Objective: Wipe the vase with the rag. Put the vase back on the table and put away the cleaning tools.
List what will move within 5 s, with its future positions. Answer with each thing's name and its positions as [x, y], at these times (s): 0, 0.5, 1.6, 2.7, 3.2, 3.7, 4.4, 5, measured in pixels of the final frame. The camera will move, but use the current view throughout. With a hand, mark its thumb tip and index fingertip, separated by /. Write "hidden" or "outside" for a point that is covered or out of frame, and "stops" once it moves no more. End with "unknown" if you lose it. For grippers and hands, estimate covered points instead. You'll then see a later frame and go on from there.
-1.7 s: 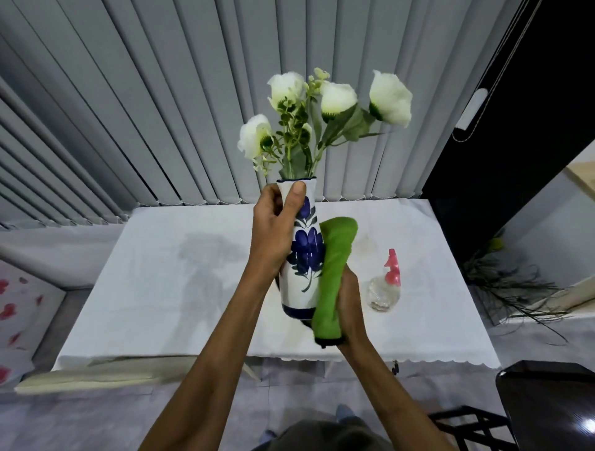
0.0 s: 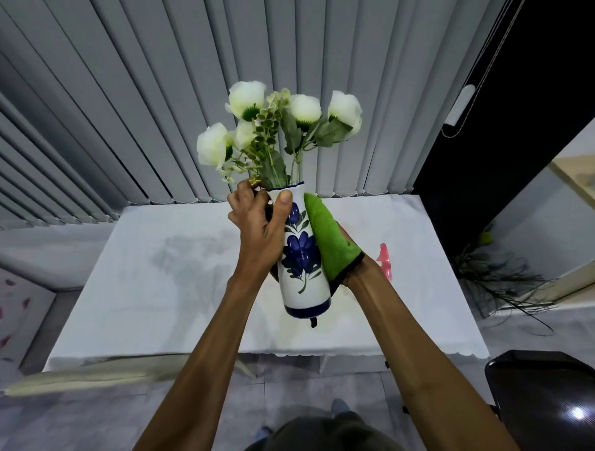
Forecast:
blue and white vase with white flowers: [299, 251] [295, 256] [279, 250] [237, 248] [247, 254] stops
green rag with black trim: [331, 246] [326, 263] [312, 305] [294, 309] stops
left hand: [283, 191]/[279, 215] [277, 199]/[278, 220] [270, 200]/[264, 199] [227, 220]/[210, 222] [249, 238]/[232, 235] [253, 238]/[239, 230] [253, 242]/[240, 232] [276, 310]/[255, 329]
right hand: [333, 248]/[326, 246] [316, 242]/[305, 260] [297, 275]/[295, 287] [282, 344]/[287, 310] [284, 341]/[286, 308] [284, 341]/[288, 307] [284, 341]/[287, 307] [290, 339]/[293, 304]

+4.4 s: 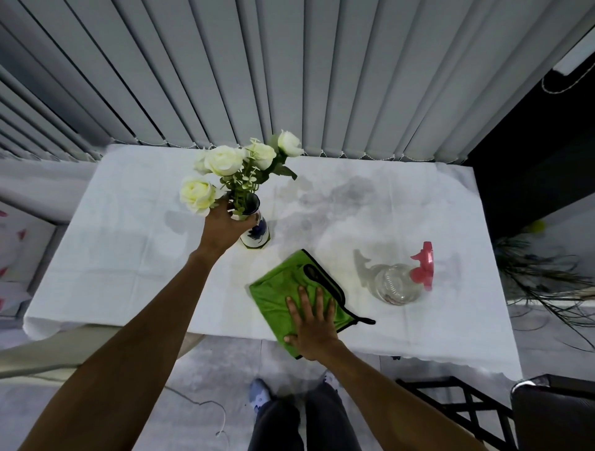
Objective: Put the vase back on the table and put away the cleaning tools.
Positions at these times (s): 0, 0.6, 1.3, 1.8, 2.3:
green rag with black trim: [297, 298] [297, 298] [286, 301] [290, 298] [409, 359]
clear spray bottle with pink trigger: [403, 280] [403, 280] [410, 280] [412, 292] outside
left hand: [257, 217]/[241, 201] [279, 298]/[253, 314] [263, 300]/[259, 302] [262, 292]/[259, 286] [401, 319]/[404, 313]
right hand: [284, 334]/[292, 295] [292, 334]/[300, 292] [392, 276]/[422, 267] [406, 283]/[421, 285] outside

